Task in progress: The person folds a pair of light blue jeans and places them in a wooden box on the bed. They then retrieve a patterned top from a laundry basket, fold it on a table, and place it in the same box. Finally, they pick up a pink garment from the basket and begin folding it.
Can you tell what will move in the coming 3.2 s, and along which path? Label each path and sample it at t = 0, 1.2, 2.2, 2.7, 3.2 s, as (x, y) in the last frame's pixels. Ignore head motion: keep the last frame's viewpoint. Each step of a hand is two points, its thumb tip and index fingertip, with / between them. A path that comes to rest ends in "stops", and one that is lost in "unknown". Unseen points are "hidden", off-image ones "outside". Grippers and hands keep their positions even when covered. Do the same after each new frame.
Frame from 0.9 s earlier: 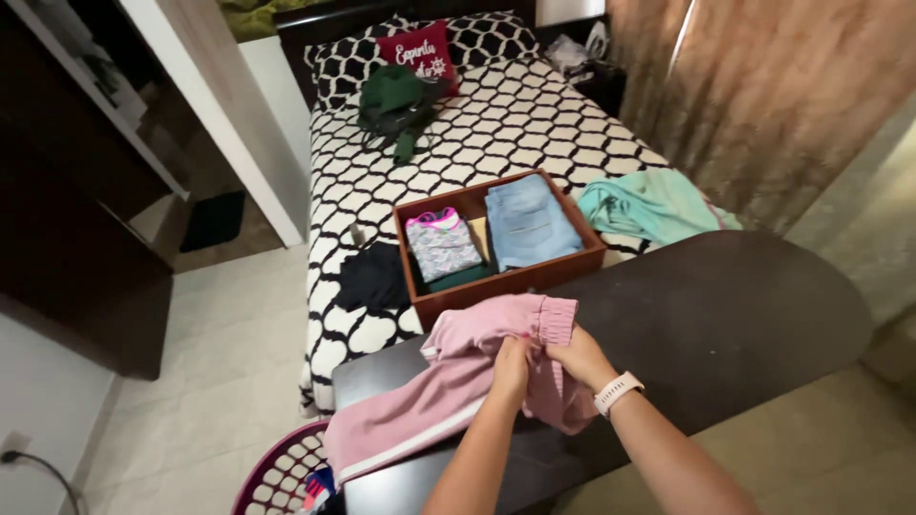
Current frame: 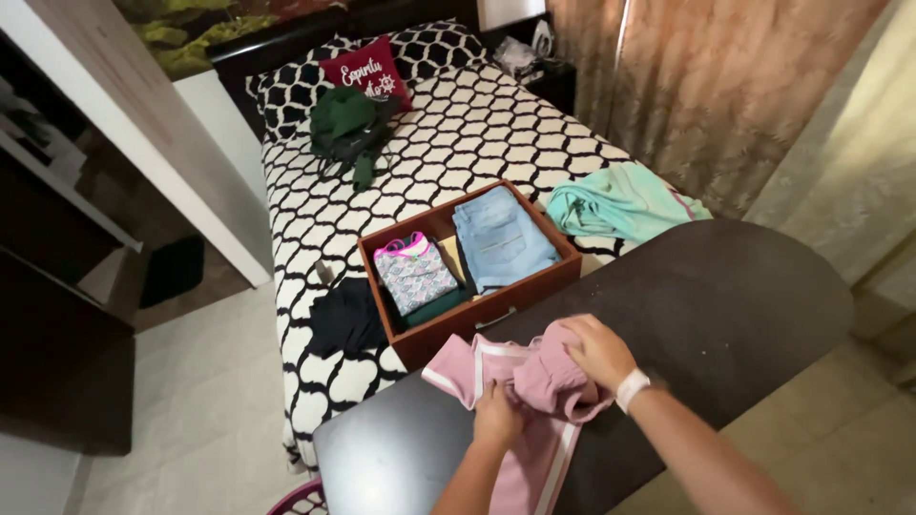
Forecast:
pink sweatpants with white stripes: (532, 403) (565, 369) (563, 365) (545, 369) (550, 382)
left hand: (515, 408)/(501, 383) (544, 369)/(530, 370) (538, 418)/(532, 415) (516, 381)/(487, 370) (483, 383)/(470, 396)
right hand: (564, 346)/(559, 323) (601, 342)/(599, 345) (589, 351)/(596, 316) (570, 351)/(567, 345) (573, 341)/(576, 337)

